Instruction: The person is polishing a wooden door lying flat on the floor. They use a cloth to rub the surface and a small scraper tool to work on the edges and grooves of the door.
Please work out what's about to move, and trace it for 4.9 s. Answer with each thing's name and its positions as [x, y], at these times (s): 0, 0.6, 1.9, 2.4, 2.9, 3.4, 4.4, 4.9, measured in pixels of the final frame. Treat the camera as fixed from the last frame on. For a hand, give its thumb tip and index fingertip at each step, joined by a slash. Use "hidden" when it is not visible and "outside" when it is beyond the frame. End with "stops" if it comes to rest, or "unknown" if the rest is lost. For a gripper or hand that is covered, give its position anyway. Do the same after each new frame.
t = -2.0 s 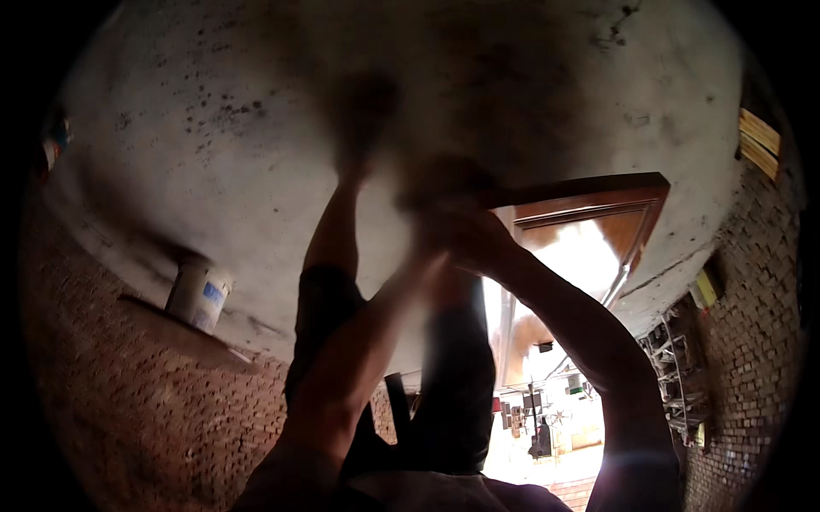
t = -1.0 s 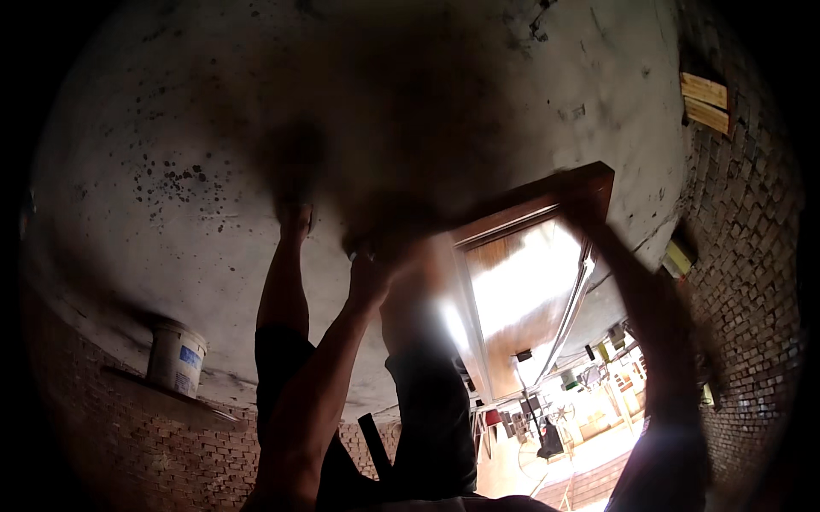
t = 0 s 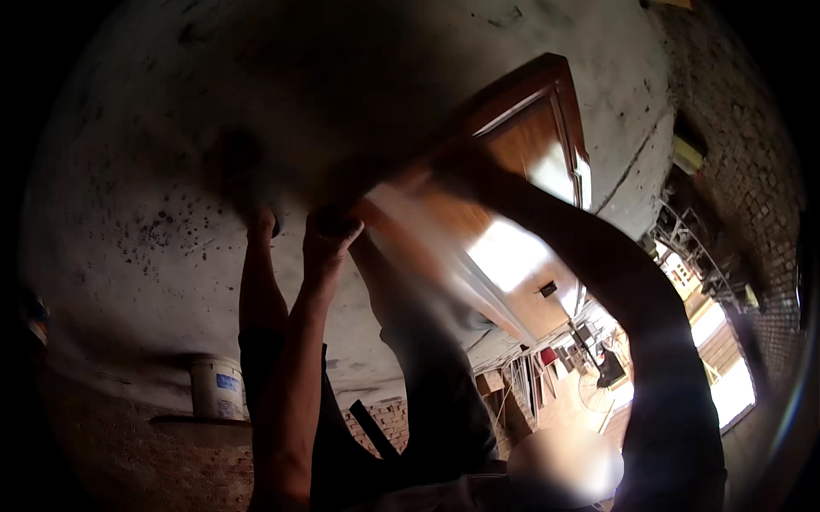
blue cloth pad: hidden hidden hidden [480, 153] [485, 184] [459, 186] [403, 198] [409, 200]
left hand: [358, 221]/[336, 201] [352, 224]/[332, 205] [349, 223]/[329, 203] [353, 222]/[331, 204] [357, 221]/[332, 201] [366, 217]/[345, 196] [395, 183]/[373, 176] [402, 170]/[376, 161]
right hand: [448, 128]/[439, 111] [501, 111]/[495, 82] [431, 209]/[428, 176] [464, 193]/[449, 161] [498, 193]/[473, 149] [472, 185]/[425, 176] [401, 209]/[426, 180] [391, 212]/[439, 193]

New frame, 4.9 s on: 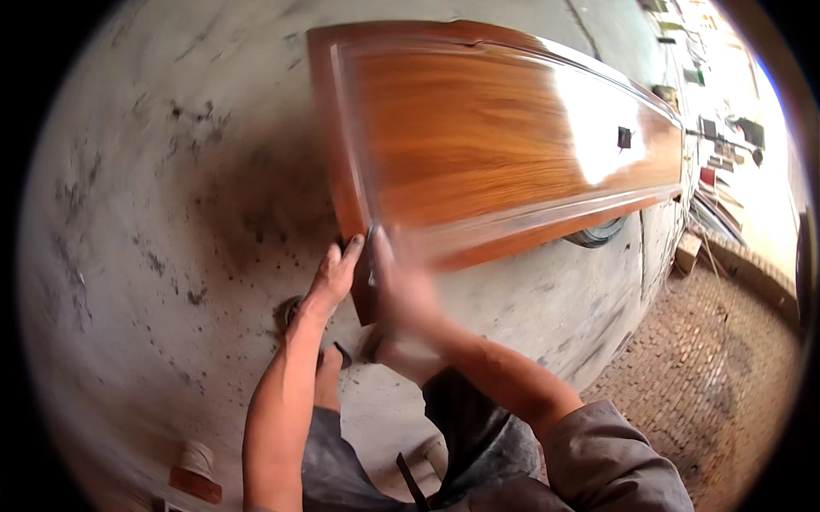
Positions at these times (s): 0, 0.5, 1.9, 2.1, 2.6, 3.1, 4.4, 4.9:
blue cloth pad: [374, 253] [372, 260] [340, 82] [371, 203] [427, 123] [459, 122] [459, 118] [411, 110]
left hand: [356, 236]/[350, 242] [338, 137]/[341, 136] [328, 118]/[362, 126] [319, 111]/[354, 129] [336, 134]/[366, 136] [329, 135]/[360, 137] [339, 136]/[363, 134] [331, 137]/[352, 135]
right hand: [377, 272]/[383, 226] [381, 282]/[377, 243] [347, 113]/[357, 74] [382, 201]/[380, 158] [425, 144]/[436, 111] [433, 133]/[446, 106] [441, 135]/[446, 103] [426, 136]/[427, 106]

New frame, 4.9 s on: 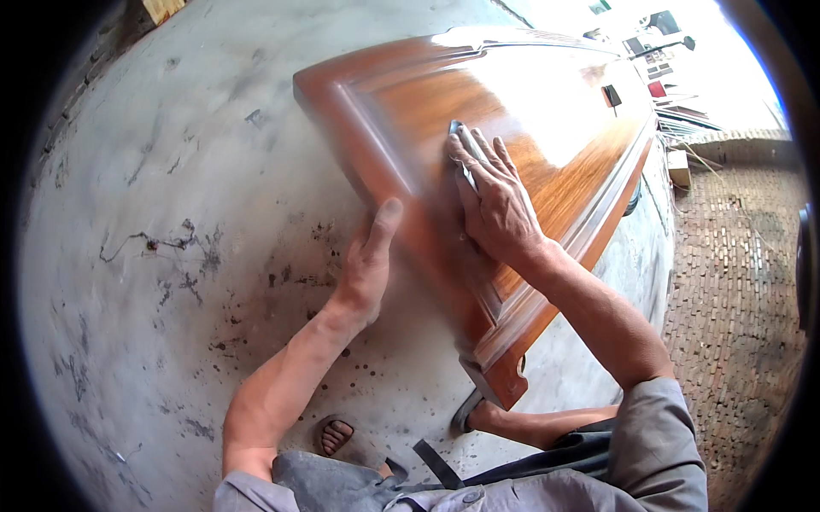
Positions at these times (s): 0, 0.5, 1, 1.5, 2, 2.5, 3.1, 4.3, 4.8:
blue cloth pad: [459, 143] [552, 118] [618, 151] [603, 167] [555, 177] [541, 199] [516, 223] [475, 273] [480, 297]
right hand: [489, 169]/[476, 132] [542, 130]/[539, 109] [617, 161]/[614, 142] [596, 173]/[596, 158] [564, 191]/[562, 167] [555, 214]/[551, 179] [530, 253]/[512, 214] [488, 341]/[477, 303] [496, 337]/[477, 295]

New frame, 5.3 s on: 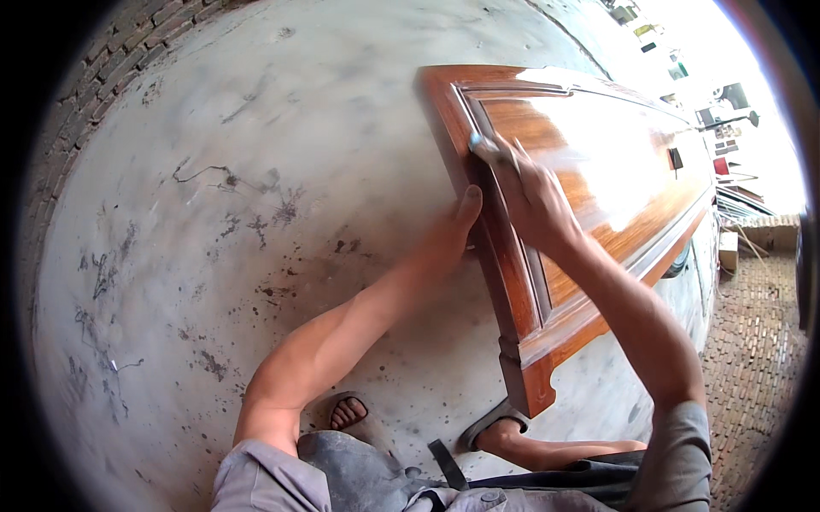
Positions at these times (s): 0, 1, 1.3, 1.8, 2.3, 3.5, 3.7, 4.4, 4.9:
blue cloth pad: [479, 143] [505, 167] [545, 330] [532, 335] [513, 369] hidden hidden hidden hidden
small gray sandpaper piece: hidden hidden hidden hidden [492, 349] [543, 264] [525, 278] [483, 318] [471, 254]
left hand: [479, 190]/[497, 205] [490, 184]/[508, 203] [474, 190]/[465, 193] [470, 343]/[476, 319] [479, 341]/[487, 328] [529, 266]/[531, 265] [515, 260]/[512, 263] [484, 317]/[471, 317] [479, 261]/[471, 267]
right hand: [494, 144]/[483, 139] [520, 205]/[508, 186] [572, 362]/[554, 323] [527, 377]/[553, 290] [535, 356]/[533, 331] [558, 317]/[568, 296] [623, 196]/[628, 175] [644, 183]/[649, 166] [646, 186]/[650, 169]

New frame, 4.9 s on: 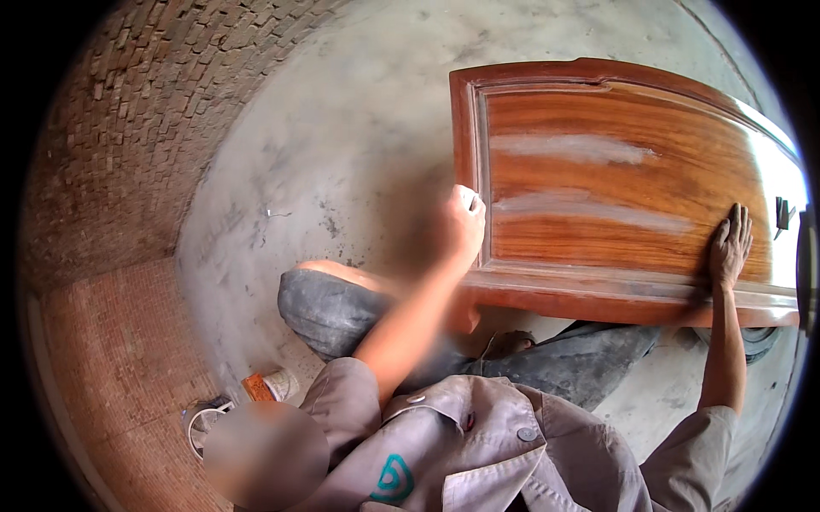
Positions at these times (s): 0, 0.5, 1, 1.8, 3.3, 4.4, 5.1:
blue cloth pad: hidden hidden hidden hidden hidden [535, 323] [496, 197]
small gray sandpaper piece: [471, 201] [475, 119] [498, 78] [596, 84] [528, 243] [557, 289] hidden
left hand: [476, 208]/[469, 210] [482, 117]/[476, 117] [498, 82]/[498, 80] [591, 84]/[589, 81] [511, 231]/[511, 227] [541, 273]/[561, 284] [495, 206]/[503, 176]

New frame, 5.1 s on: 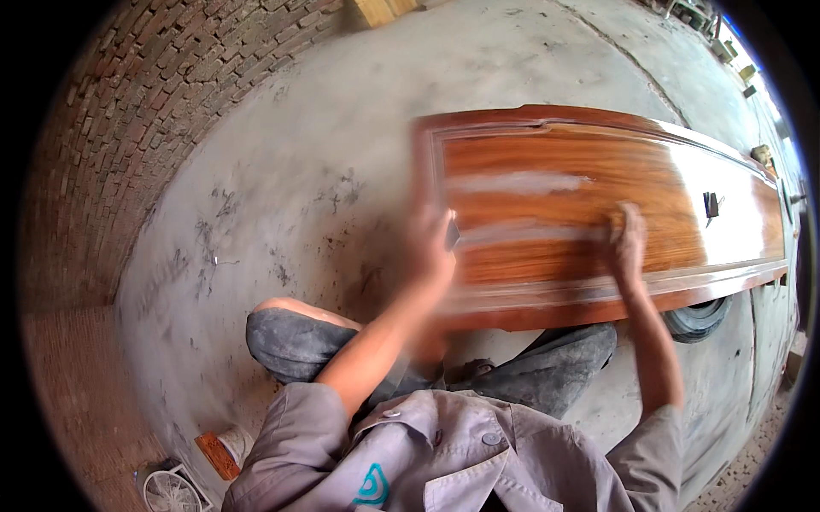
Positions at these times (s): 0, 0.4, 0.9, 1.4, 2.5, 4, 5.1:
blue cloth pad: [452, 233] [450, 179] [444, 152] [436, 149] [470, 146] [537, 140] [492, 143]
left hand: [451, 241]/[458, 213] [443, 196]/[441, 168] [437, 150]/[444, 133] [431, 143]/[451, 133] [463, 141]/[487, 132] [525, 136]/[548, 130] [482, 140]/[502, 131]
right hand: [615, 226]/[623, 215] [666, 233]/[679, 220] [670, 234]/[682, 221] stops

